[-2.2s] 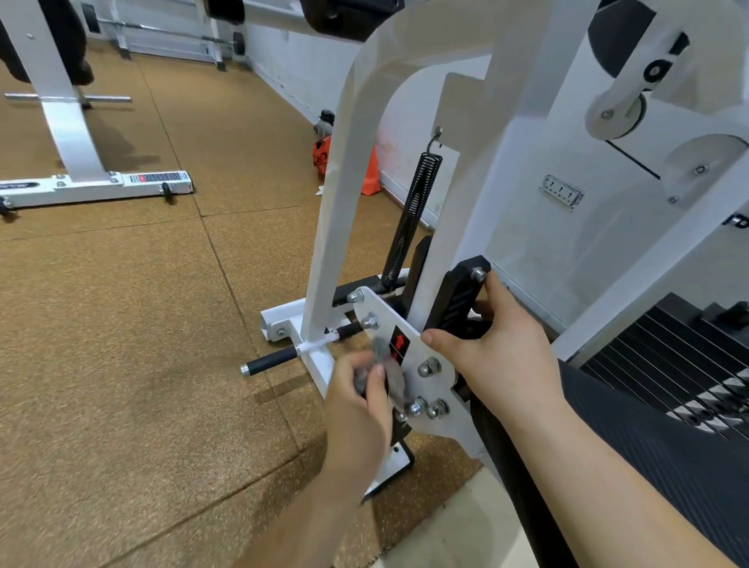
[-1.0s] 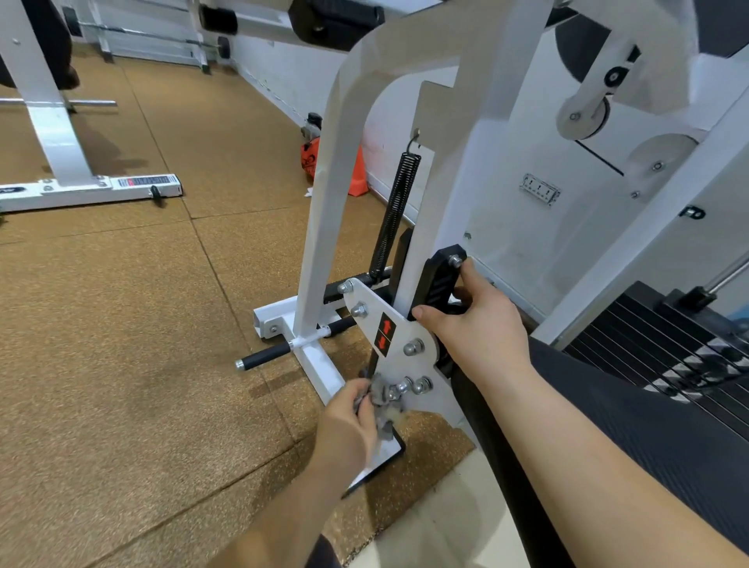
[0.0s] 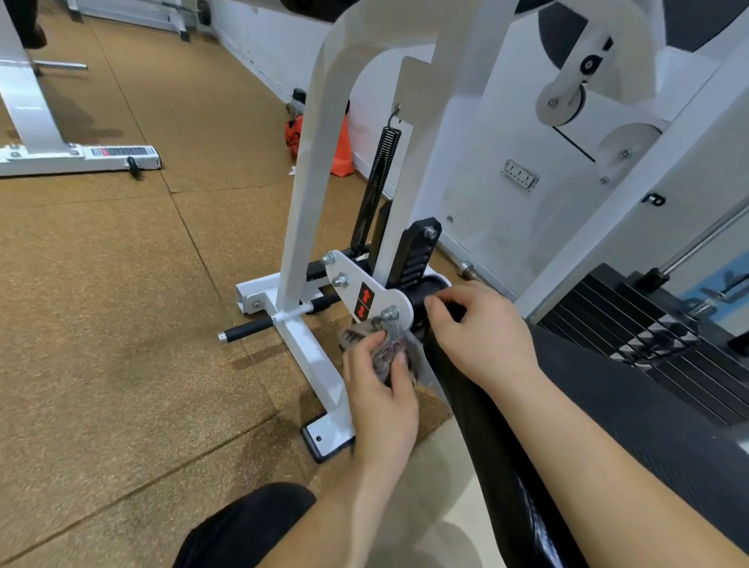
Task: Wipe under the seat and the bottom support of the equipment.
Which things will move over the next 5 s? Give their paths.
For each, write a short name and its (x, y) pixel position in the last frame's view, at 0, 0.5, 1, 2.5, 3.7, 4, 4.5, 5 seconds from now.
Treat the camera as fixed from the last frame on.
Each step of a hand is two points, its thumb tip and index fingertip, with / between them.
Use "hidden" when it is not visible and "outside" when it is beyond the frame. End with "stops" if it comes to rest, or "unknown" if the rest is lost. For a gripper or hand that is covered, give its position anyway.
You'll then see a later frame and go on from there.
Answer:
gray cleaning cloth: (384, 349) (403, 375) (369, 350) (347, 311) (371, 305) (342, 340) (347, 381) (319, 375)
left hand: (396, 355)/(384, 334) (415, 379)/(410, 362) (381, 355)/(369, 340) (362, 313)/(349, 296) (371, 315)/(366, 288) (350, 343)/(359, 342) (346, 380)/(355, 373) (306, 389)/(317, 352)
right hand: (433, 295)/(426, 299) (435, 293)/(427, 300) (433, 293)/(427, 298) (432, 294)/(425, 303) (423, 296)/(423, 306) (424, 300)/(426, 305) (415, 305)/(422, 321) (378, 356)/(362, 337)

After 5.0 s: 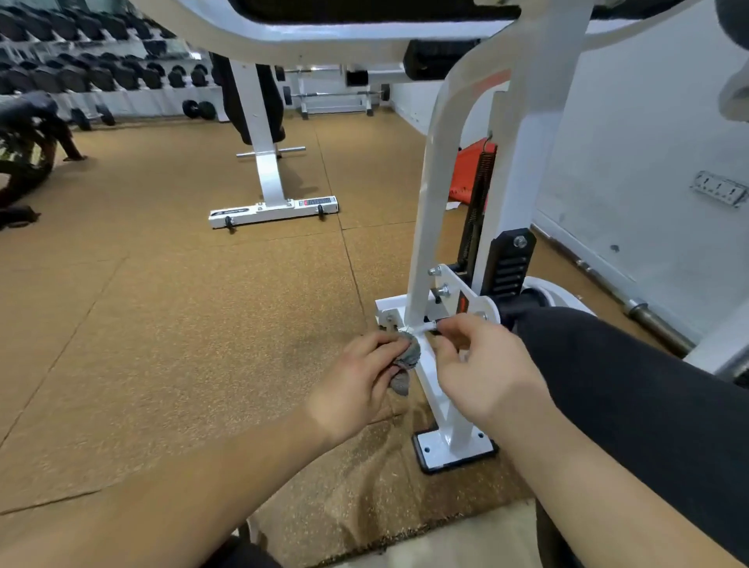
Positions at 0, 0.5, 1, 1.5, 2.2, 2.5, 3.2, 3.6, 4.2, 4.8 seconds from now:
gray cleaning cloth: (404, 357) (377, 384) (431, 440) (467, 456) (416, 433) (418, 441) (423, 444) (421, 438) (451, 412) (439, 444)
left hand: (392, 366)/(405, 338) (379, 386)/(385, 378) (413, 441)/(429, 425) (415, 445)/(426, 433) (392, 429)/(408, 419) (388, 434)/(405, 423) (396, 431)/(409, 415) (422, 440)/(434, 418) (448, 414)/(447, 404) (433, 438)/(442, 435)
right hand: (439, 336)/(432, 322) (389, 388)/(384, 400) (445, 437)/(450, 442) (476, 440)/(481, 433) (423, 439)/(426, 416) (415, 451)/(422, 450) (425, 447)/(428, 453) (436, 431)/(422, 431) (463, 428)/(461, 446) (464, 447)/(450, 455)

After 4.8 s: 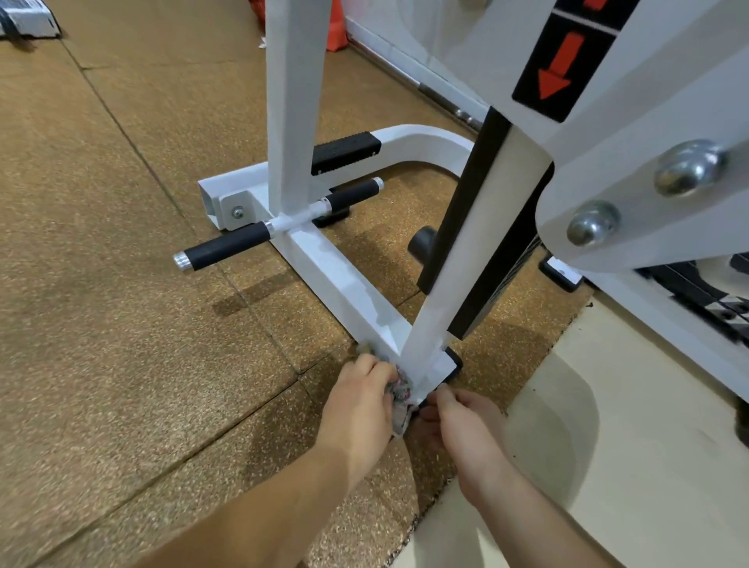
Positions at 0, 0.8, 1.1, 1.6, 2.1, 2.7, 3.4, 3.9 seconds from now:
gray cleaning cloth: (398, 398) (328, 442) (317, 343) (318, 255) (322, 255) (323, 268) (366, 289) (308, 263)
left hand: (384, 391)/(396, 382) (327, 402)/(355, 372) (253, 337)/(256, 293) (232, 253)/(238, 227) (246, 241)/(238, 228) stops
right hand: (440, 389)/(424, 410) (331, 405)/(324, 390) (326, 310)/(341, 305) (311, 258)/(337, 237) (321, 283)/(333, 251) (320, 293)/(331, 263) (350, 306)/(393, 279) (324, 294)/(308, 259)

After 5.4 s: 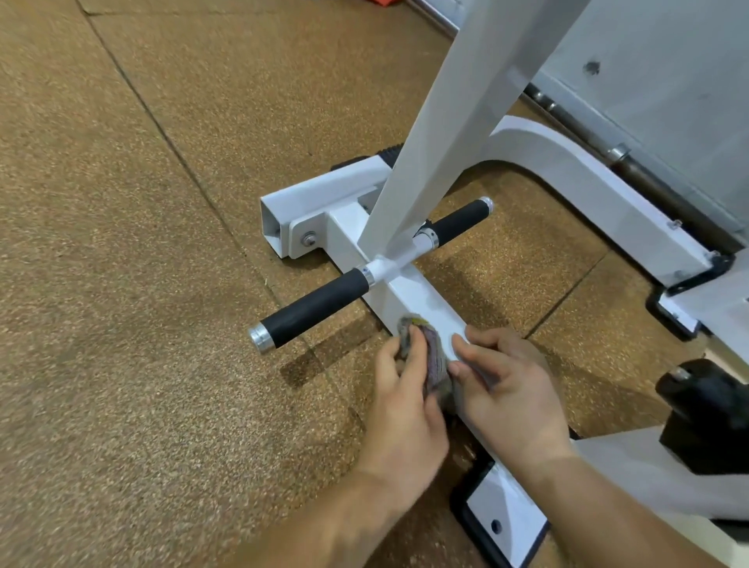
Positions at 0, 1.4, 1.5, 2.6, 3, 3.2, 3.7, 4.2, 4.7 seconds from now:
gray cleaning cloth: (427, 357) (409, 339) (446, 386) (238, 310) (344, 239) (338, 251) (347, 220) (341, 250) (347, 265)
left hand: (434, 391)/(422, 325) (416, 354)/(401, 317) (452, 403)/(453, 380) (229, 312)/(221, 265) (331, 261)/(334, 228) (332, 272)/(334, 263) (353, 242)/(353, 241) (337, 284)/(344, 243) (343, 291)/(347, 269)
right hand: (456, 367)/(451, 348) (508, 433)/(488, 385) (528, 439)/(506, 392) (288, 313)/(309, 294) (304, 311)/(318, 286) (303, 307)/(317, 286) stops

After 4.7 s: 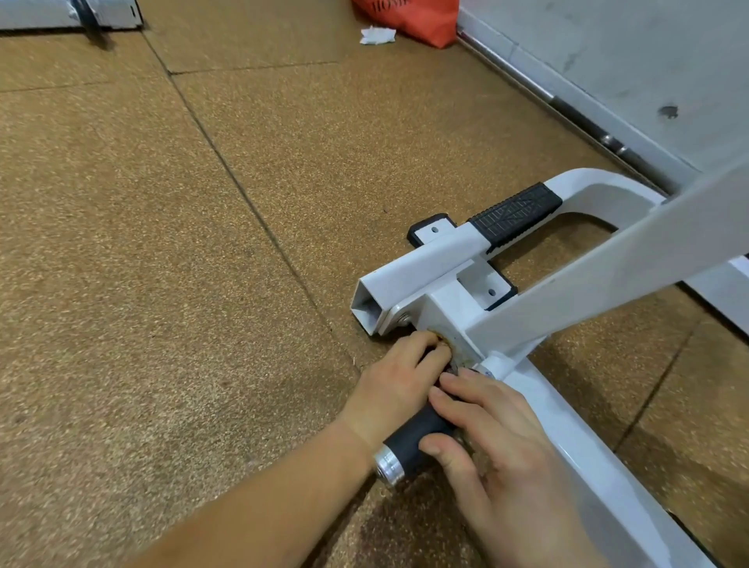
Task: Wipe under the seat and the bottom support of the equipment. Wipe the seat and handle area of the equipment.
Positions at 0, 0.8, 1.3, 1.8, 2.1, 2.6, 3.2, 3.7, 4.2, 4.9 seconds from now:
gray cleaning cloth: (446, 348) (453, 325) (443, 331) (398, 322) (407, 373) outside outside outside outside hidden
left hand: (443, 378)/(445, 352) (451, 342)/(460, 325) (436, 362)/(445, 343) (381, 334)/(392, 319) (386, 360)/(395, 315) outside/(571, 524) outside outside outside unknown
right hand: (431, 427)/(432, 391) (431, 428)/(431, 391) (431, 433)/(431, 394) (429, 433)/(429, 405) (426, 431)/(426, 388) (578, 539)/(558, 536) outside outside outside unknown

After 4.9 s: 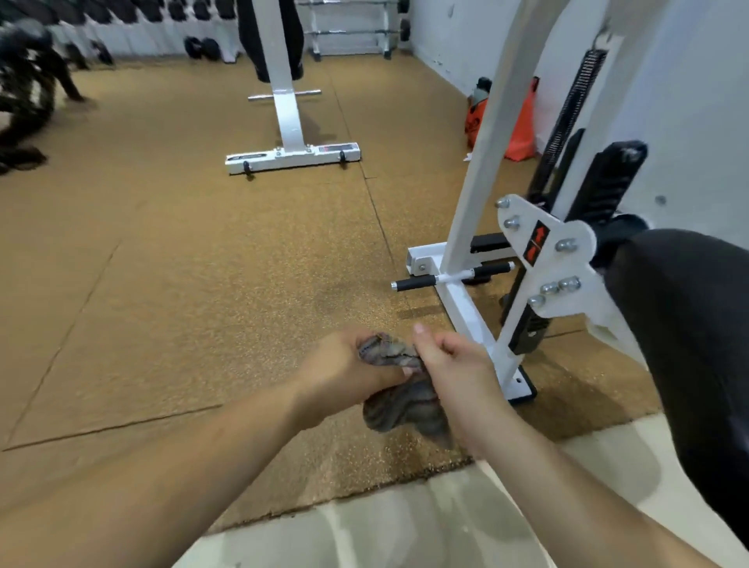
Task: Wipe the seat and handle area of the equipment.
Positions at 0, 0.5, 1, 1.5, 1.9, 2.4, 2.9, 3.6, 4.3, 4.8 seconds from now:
gray cleaning cloth: (403, 390) (734, 283) hidden hidden hidden hidden hidden hidden hidden hidden
left hand: (414, 370)/(397, 365) (746, 148)/(709, 189) unknown
right hand: (409, 323)/(412, 360) outside unknown

